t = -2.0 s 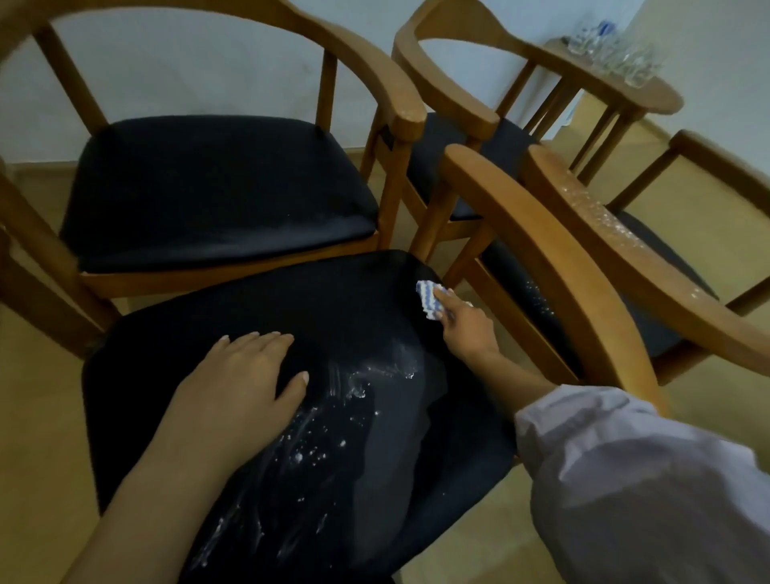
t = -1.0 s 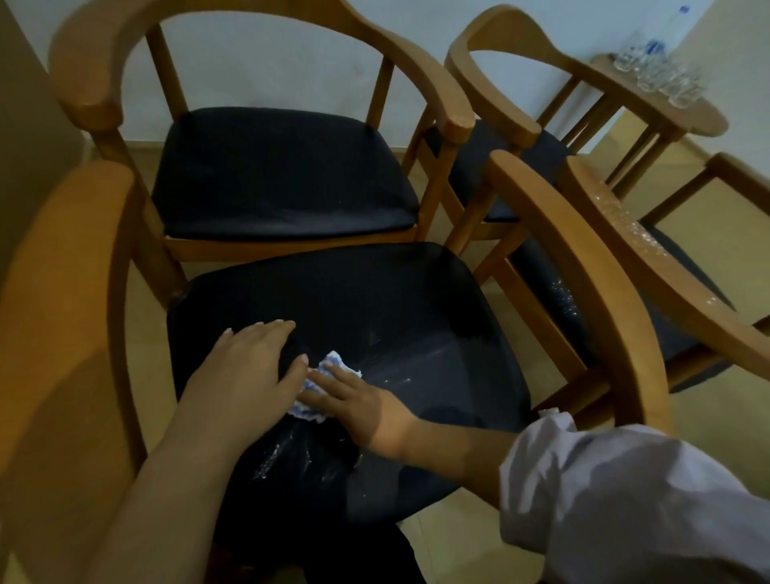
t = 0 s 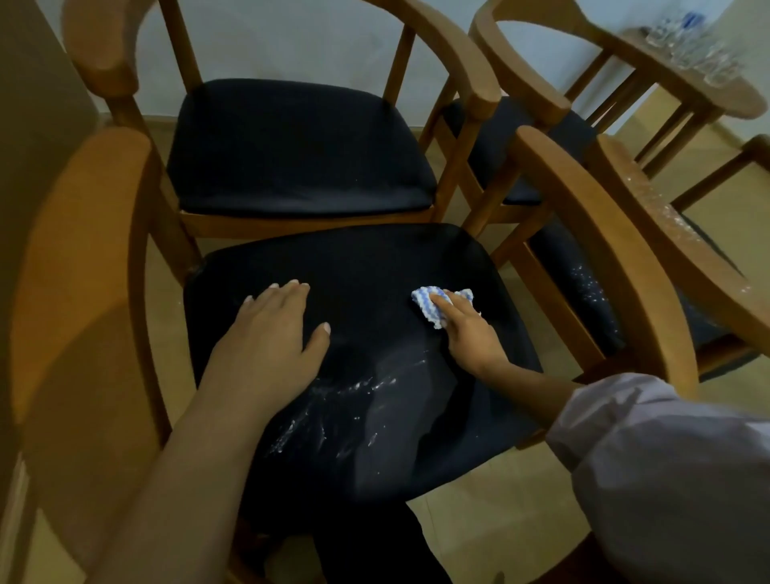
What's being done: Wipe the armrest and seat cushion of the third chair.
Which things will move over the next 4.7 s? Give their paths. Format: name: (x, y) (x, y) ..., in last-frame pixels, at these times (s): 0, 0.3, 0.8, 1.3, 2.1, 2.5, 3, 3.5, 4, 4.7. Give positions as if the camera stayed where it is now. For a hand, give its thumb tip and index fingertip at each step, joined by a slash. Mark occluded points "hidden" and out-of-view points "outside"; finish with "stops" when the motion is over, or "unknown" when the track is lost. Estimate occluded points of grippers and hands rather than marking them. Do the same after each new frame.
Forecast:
blue and white striped cloth: (439, 305) (402, 313) (298, 365) (314, 333) (324, 346) (316, 431) (308, 408) (303, 331) (300, 374) (319, 459)
left hand: (328, 318)/(305, 270) (299, 318)/(285, 266) (271, 314)/(261, 262) (270, 309)/(260, 259) (266, 306)/(252, 257) (265, 308)/(251, 259) (275, 313)/(263, 259) (282, 310)/(266, 256) stops
right hand: (448, 320)/(435, 292) (409, 330)/(392, 300) (320, 391)/(283, 362) (344, 351)/(303, 321) (350, 371)/(311, 341) (341, 449)/(303, 438) (334, 413)/(296, 402) (317, 346)/(289, 320) (316, 393)/(290, 370) (342, 468)/(307, 459)

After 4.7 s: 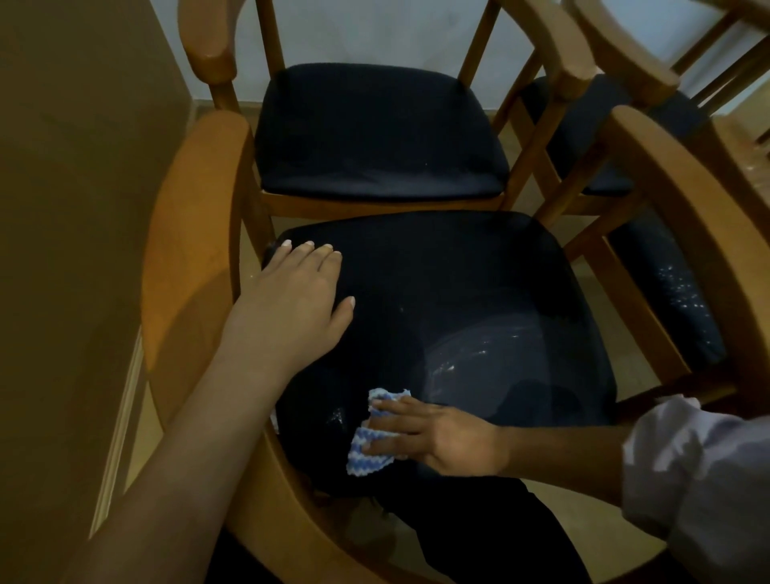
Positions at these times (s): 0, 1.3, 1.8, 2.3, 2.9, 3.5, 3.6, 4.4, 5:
blue and white striped cloth: (377, 431) (352, 289) (341, 355) (356, 444) (336, 424) (307, 373) (309, 395) (418, 383) (470, 320)
right hand: (398, 443)/(366, 430) (355, 312)/(336, 279) (356, 373)/(329, 349) (370, 460)/(343, 440) (346, 437)/(319, 412) (311, 382)/(290, 359) (320, 411)/(295, 383) (432, 391)/(405, 374) (469, 330)/(464, 302)

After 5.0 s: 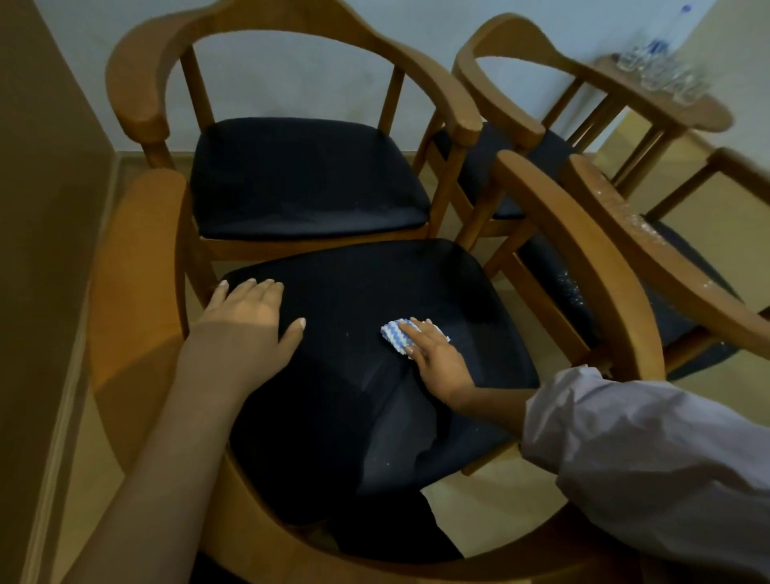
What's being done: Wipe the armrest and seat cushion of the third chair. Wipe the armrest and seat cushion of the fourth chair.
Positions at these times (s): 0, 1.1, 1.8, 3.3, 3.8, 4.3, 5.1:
blue and white striped cloth: (409, 336) (330, 350) (375, 313) (391, 306) (391, 282) (460, 270) (491, 290)
left hand: (305, 312)/(283, 273) (306, 305)/(288, 267) (306, 305)/(287, 265) (307, 304)/(287, 256) (303, 310)/(282, 283) (347, 276)/(320, 237) (329, 262)/(330, 239)
right hand: (410, 345)/(402, 321) (330, 357)/(314, 331) (377, 322)/(369, 299) (395, 314)/(390, 293) (399, 294)/(396, 268) (469, 288)/(467, 253) (487, 313)/(510, 278)

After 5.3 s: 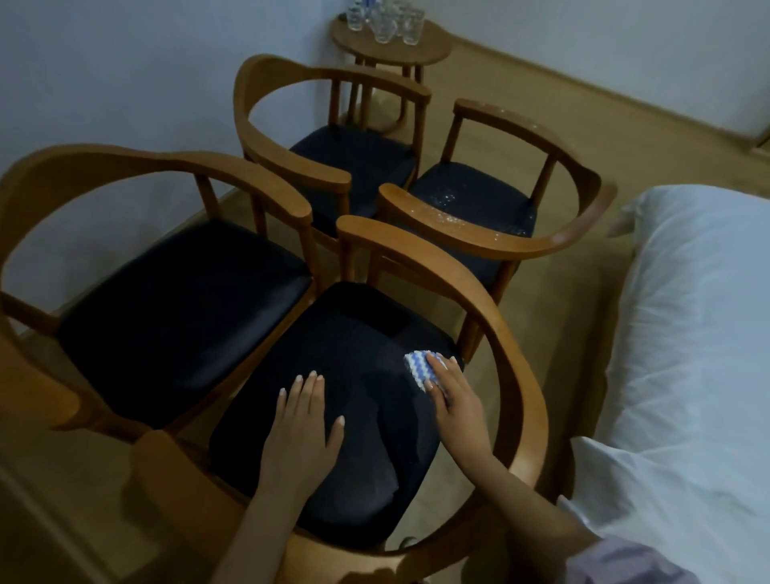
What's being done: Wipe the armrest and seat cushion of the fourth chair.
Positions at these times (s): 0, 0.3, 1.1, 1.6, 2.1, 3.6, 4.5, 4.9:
blue and white striped cloth: (423, 368) (442, 367) (434, 367) (425, 404) (418, 422) (388, 405) (416, 403) (378, 361)
left hand: (338, 416)/(317, 386) (364, 403)/(337, 371) (348, 362)/(337, 340) (345, 374)/(339, 355) (345, 410)/(339, 385) (342, 403)/(333, 375) stops
right hand: (430, 383)/(429, 353) (450, 382)/(450, 352) (434, 383)/(448, 356) (421, 419)/(442, 399) (418, 428)/(433, 415) (374, 422)/(388, 393) (404, 417)/(417, 395) (370, 375)/(374, 350)

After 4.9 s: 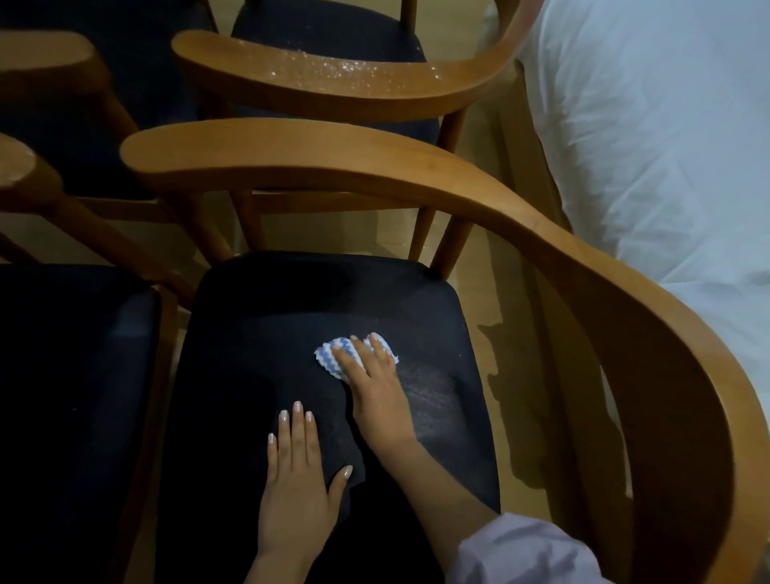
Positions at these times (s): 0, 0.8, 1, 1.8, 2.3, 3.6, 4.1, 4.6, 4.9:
blue and white striped cloth: (354, 356) (449, 340) (436, 336) (390, 319) (442, 299) (431, 279) (424, 280) (319, 265) (284, 276)
right hand: (353, 382)/(338, 345) (453, 358)/(452, 328) (431, 353)/(429, 324) (398, 343)/(385, 306) (445, 317)/(448, 291) (437, 302)/(436, 266) (426, 295)/(427, 265) (325, 286)/(309, 252) (302, 297)/(272, 265)

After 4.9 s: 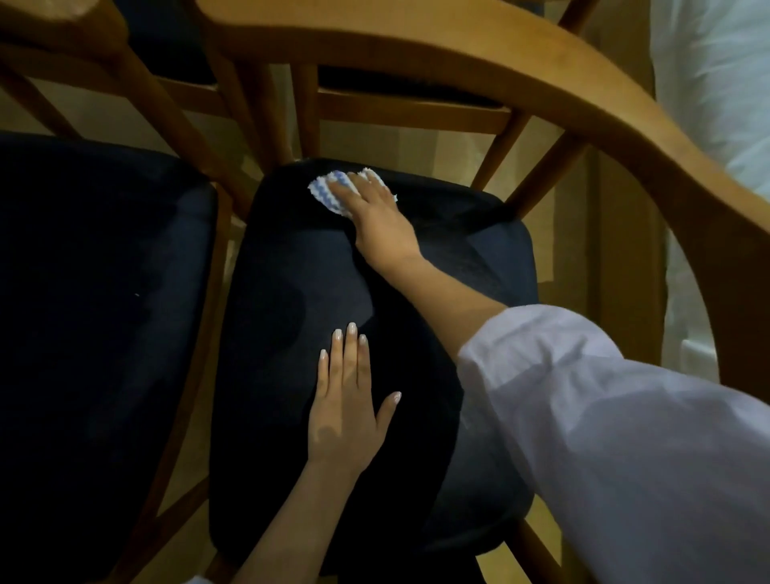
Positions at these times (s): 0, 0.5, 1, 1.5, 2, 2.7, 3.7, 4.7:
blue and white striped cloth: (349, 190) (474, 205) (449, 250) (441, 285) (488, 288) (554, 307) hidden hidden
left hand: (394, 390)/(356, 337) (396, 388)/(357, 338) (395, 388)/(356, 340) (394, 390)/(355, 341) (395, 386)/(352, 342) (417, 375)/(347, 340) unknown
right hand: (366, 217)/(337, 176) (482, 236)/(479, 188) (445, 273)/(442, 234) (457, 313)/(437, 272) (490, 317)/(481, 273) (557, 350)/(567, 270) unknown

